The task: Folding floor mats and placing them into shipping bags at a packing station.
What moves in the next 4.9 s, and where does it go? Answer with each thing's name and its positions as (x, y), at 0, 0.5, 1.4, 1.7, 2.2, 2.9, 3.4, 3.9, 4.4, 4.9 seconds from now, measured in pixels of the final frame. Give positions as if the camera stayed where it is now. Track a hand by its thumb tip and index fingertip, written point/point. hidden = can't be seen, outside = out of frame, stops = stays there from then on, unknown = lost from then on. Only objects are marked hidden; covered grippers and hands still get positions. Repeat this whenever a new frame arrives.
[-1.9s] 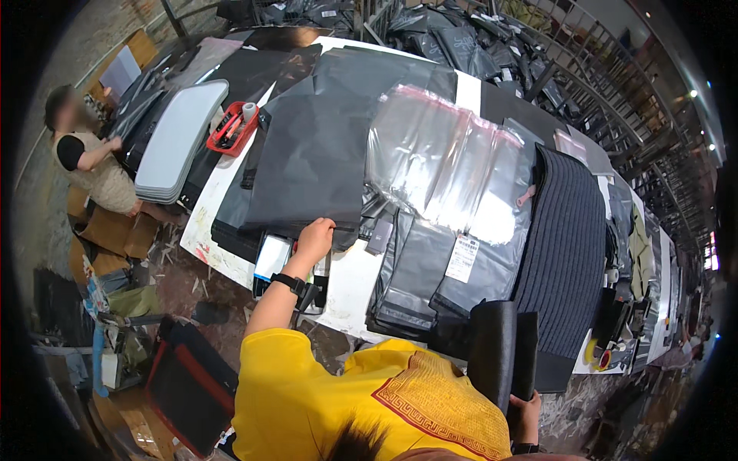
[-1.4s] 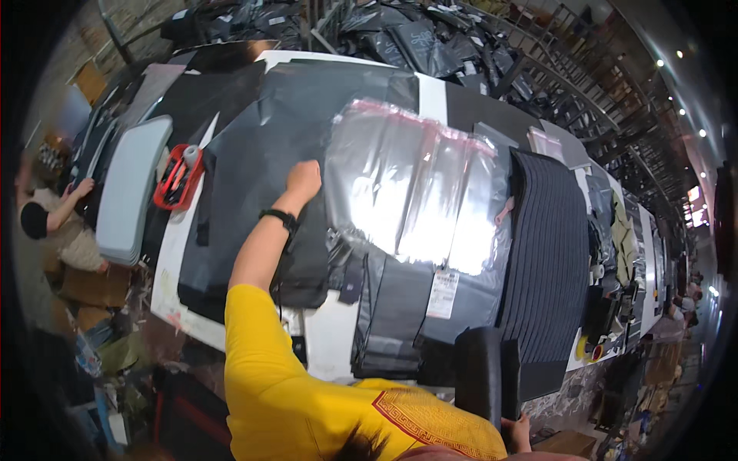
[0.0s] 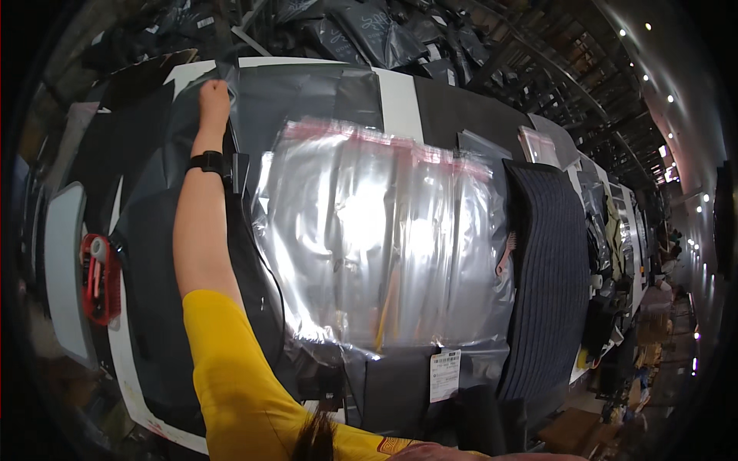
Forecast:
folded black rubber-backed mat: (487, 421) (481, 424) (478, 431) (481, 428) (482, 431) (500, 426) (493, 434) (492, 434) (465, 440) (432, 453)
gray plastic shipping bag: (236, 109) (325, 67) (377, 135) (371, 199) (363, 188) (288, 270) (299, 248) (396, 320) (371, 352) (393, 390)
left hand: (223, 80)/(224, 86) (356, 12)/(356, 9) (332, 183)/(330, 167) (354, 264)/(360, 238) (301, 181)/(314, 174) (254, 360)/(257, 350) (254, 263)/(260, 253) (378, 373)/(391, 363) (395, 422)/(394, 415) (382, 442)/(383, 436)
right hand: (494, 432)/(492, 425) outside/(508, 457) outside/(503, 460) outside/(507, 457) outside/(507, 458) (514, 459)/(524, 445) outside/(523, 446) (518, 455)/(528, 442) (510, 437)/(515, 419) (475, 440)/(483, 416)

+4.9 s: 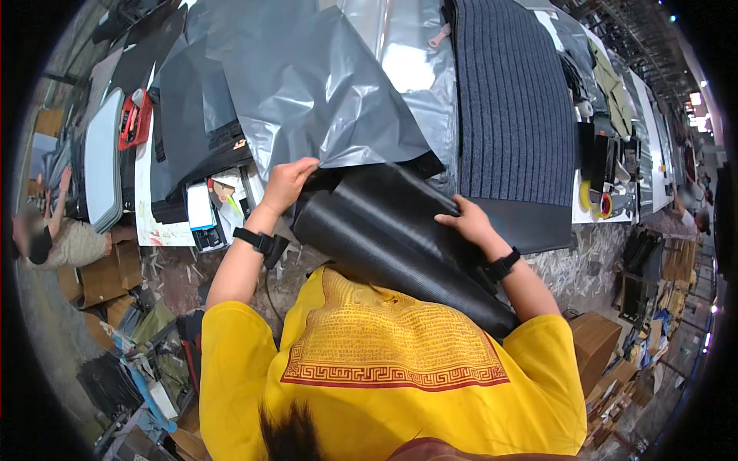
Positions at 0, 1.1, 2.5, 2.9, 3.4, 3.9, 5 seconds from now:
folded black rubber-backed mat: (392, 236) (444, 241) (471, 198) (473, 224) hidden hidden hidden
gray plastic shipping bag: (317, 98) (346, 125) (542, 114) (530, 142) (511, 177) (514, 149) (526, 147)
left hand: (313, 163)/(315, 157) (381, 256)/(383, 248) (469, 141)/(471, 135) (432, 173)/(425, 170) (448, 244)/(460, 241) (411, 190)/(406, 191) (292, 135)/(287, 138)
right hand: (438, 221)/(451, 201) (472, 221)/(489, 213) (546, 191)/(544, 186) (530, 239)/(528, 239) (499, 283)/(498, 282) (509, 259)/(512, 259) (518, 236)/(528, 206)

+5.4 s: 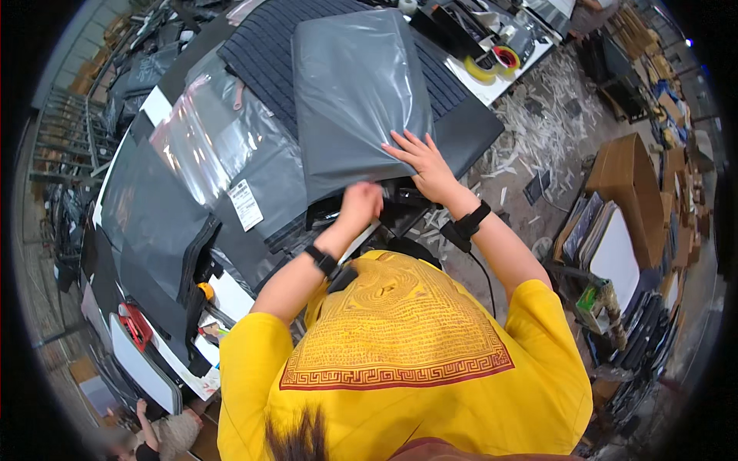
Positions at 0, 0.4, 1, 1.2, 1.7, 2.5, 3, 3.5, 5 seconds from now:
gray plastic shipping bag: (360, 101) (371, 111) (368, 116) (363, 119) (365, 99) (361, 96) (362, 93) (365, 90) (360, 85)
white shipping label: (246, 205) (246, 205) (246, 205) (246, 205) (246, 205) (246, 205) (246, 205) (250, 201) (369, 170)
left hand: (378, 191)/(380, 200) (408, 208)/(408, 206) (377, 226)/(374, 231) (292, 331)/(295, 330) (362, 181)/(387, 174) (313, 182)/(309, 181) (306, 168)/(309, 172) (256, 221)/(249, 228) (357, 167)/(359, 164)
right hand: (421, 172)/(387, 147) (440, 208)/(442, 206) (445, 208)/(447, 205) (447, 206)/(446, 202) (442, 188)/(436, 191) (449, 155)/(438, 153) (418, 145)/(446, 139) (423, 144)/(446, 135) (380, 179)/(380, 182)

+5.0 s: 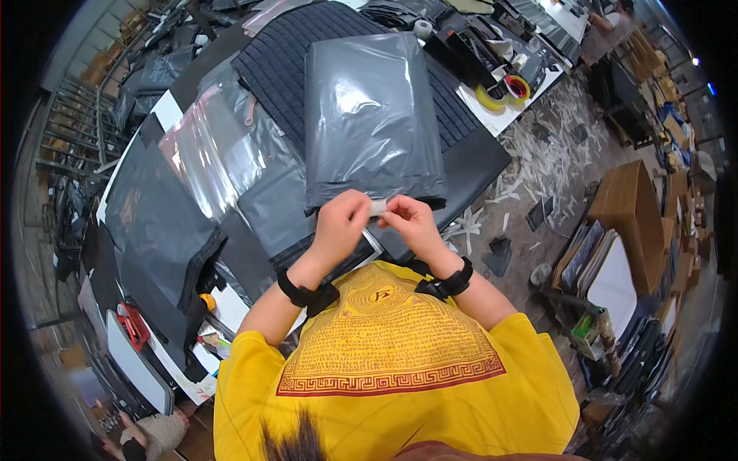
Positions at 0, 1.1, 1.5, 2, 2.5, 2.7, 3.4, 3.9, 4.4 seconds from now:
gray plastic shipping bag: (371, 118) (371, 107) (366, 107) (352, 146) outside hidden hidden hidden hidden
white shipping label: (376, 207) (355, 142) (356, 140) (356, 202) outside hidden hidden hidden hidden
dark ribbed floor mat: (288, 69) (288, 69) (288, 69) (288, 69) (288, 69) (288, 69) (288, 69) (288, 69) (323, 92)
left hand: (364, 201)/(366, 197) (335, 159)/(316, 138) (327, 178)/(301, 176) (349, 269)/(349, 258) (330, 47)/(321, 56) outside (344, 219)/(350, 214) (324, 240)/(327, 234) (316, 163)/(316, 159)
right hand: (386, 212)/(385, 215) (375, 194)/(366, 164) (405, 128)/(430, 107) (410, 155)/(409, 147) outside unknown

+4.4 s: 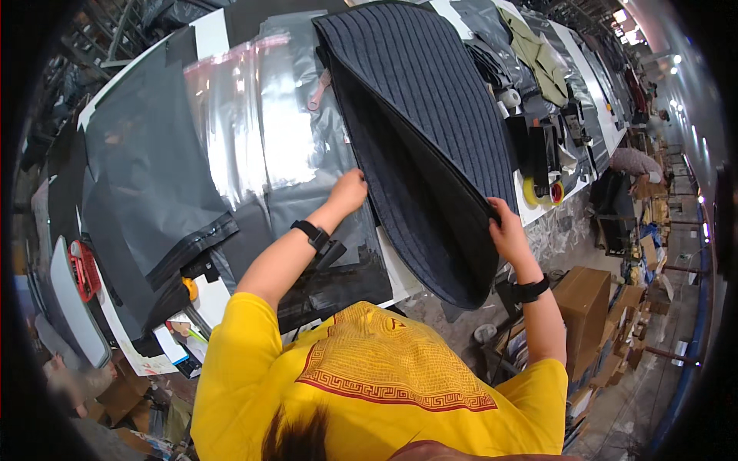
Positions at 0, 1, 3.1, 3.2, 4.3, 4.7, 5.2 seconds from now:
dark ribbed floor mat: (427, 133) (422, 97) (418, 164) (417, 163) (438, 209) (465, 224) (443, 216)
white shipping label: hidden (360, 113) (266, 231) stops
left hand: (361, 181)/(361, 175) (341, 112)/(339, 104) (339, 256)/(347, 247) (339, 256)/(348, 247) (347, 103)/(355, 105) (391, 155)/(375, 119) (320, 152)/(296, 139)
right hand: (494, 220)/(491, 198) (444, 199)/(447, 176) (455, 267)/(460, 274) (453, 268)/(459, 275) (513, 329)/(515, 315) (527, 337)/(535, 319) (514, 324)/(519, 312)

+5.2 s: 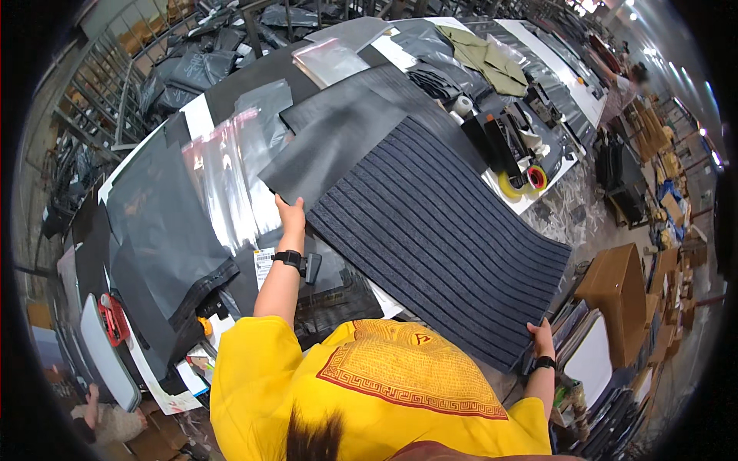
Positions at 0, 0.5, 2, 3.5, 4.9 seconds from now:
dark ribbed floor mat: (432, 236) (445, 254) (375, 221) (365, 217) (370, 221)
left hand: (304, 197)/(283, 189) (323, 176)/(310, 159) (209, 206)/(202, 196) (226, 240)/(224, 242) (259, 255)/(251, 255)
right hand: (529, 326)/(532, 313) (543, 325)/(553, 309) (492, 279)/(501, 264) (476, 258)/(489, 247) (496, 257)/(492, 255)

